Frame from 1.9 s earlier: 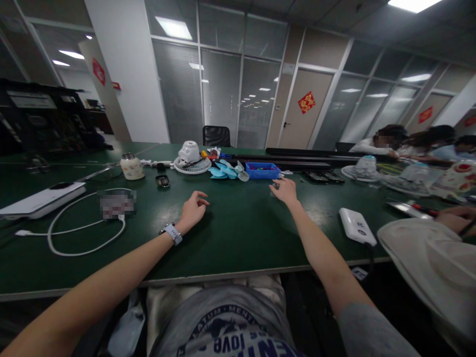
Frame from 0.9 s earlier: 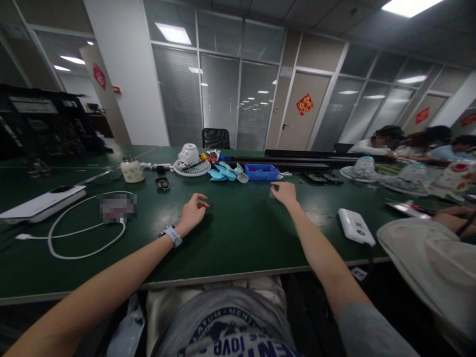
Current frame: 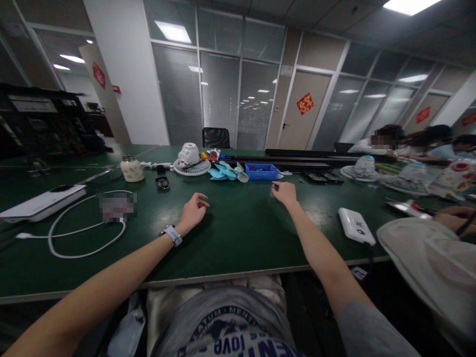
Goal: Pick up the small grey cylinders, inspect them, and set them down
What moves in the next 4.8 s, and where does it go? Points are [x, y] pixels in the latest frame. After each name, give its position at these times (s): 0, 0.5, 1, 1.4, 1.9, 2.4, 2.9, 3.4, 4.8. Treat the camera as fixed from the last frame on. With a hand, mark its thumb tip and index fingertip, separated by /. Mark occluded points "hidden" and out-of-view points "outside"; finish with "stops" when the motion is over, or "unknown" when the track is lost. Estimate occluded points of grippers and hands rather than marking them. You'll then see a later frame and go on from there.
small grey cylinder: hidden hidden [282, 190] [287, 177] [224, 206] [224, 210] [224, 210] [224, 211] [236, 201]
left hand: [203, 209]/[206, 199] [203, 209]/[207, 199] [203, 209]/[207, 199] [204, 209]/[207, 199] [218, 206]/[216, 198] [219, 207]/[222, 204] [218, 206]/[222, 206] [218, 206]/[221, 205] [223, 218]/[211, 222]
right hand: [273, 187]/[273, 182] [275, 186]/[276, 180] [281, 191]/[286, 187] [280, 176]/[286, 171] [226, 212]/[224, 202] [224, 216]/[223, 205] [223, 217]/[222, 206] [223, 217]/[223, 205] [229, 206]/[234, 199]

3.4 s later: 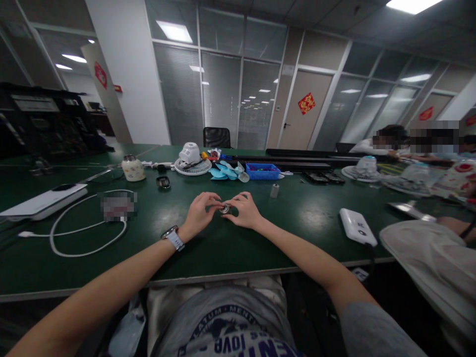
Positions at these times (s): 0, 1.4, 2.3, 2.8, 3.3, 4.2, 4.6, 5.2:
small grey cylinder: [225, 210] [236, 200] [232, 200] [236, 196] [236, 197] [239, 192] [264, 187] [265, 188]
left hand: [219, 205]/[222, 205] [224, 218]/[212, 222] [220, 217]/[212, 224] [219, 215]/[211, 223] stops
right hand: [224, 217]/[223, 205] [230, 206]/[235, 199] [231, 201]/[233, 196] [240, 190]/[237, 195] [238, 192]/[235, 197] [236, 198]/[237, 189] [260, 188]/[266, 184] [260, 186]/[268, 181]

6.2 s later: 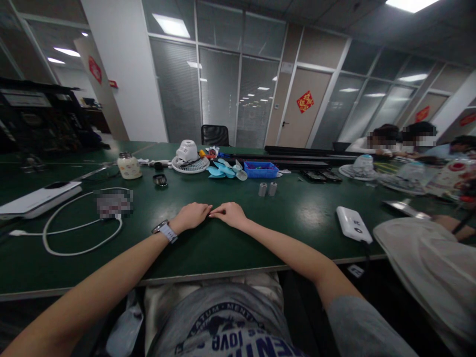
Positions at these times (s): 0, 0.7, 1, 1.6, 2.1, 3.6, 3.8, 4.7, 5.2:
right hand: [209, 214]/[210, 213] [266, 179]/[265, 180] [266, 180]/[266, 180] [266, 181]/[264, 181] [266, 181]/[265, 182] [262, 187]/[266, 184] [262, 187]/[266, 184] [264, 184]/[270, 181] [268, 185]/[273, 187]

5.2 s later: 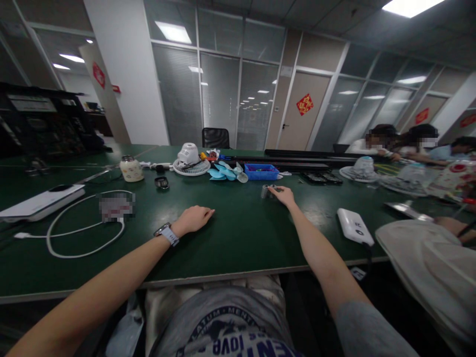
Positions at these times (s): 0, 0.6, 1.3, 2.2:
small grey cylinder: [272, 190] [259, 183] [219, 215] [221, 213]
left hand: [215, 211]/[210, 219] [215, 211]/[210, 220] [214, 212]/[210, 220] [217, 204]/[221, 198]
right hand: [269, 188]/[274, 189] [259, 177]/[262, 180] [219, 212]/[218, 209] [217, 218]/[219, 212]

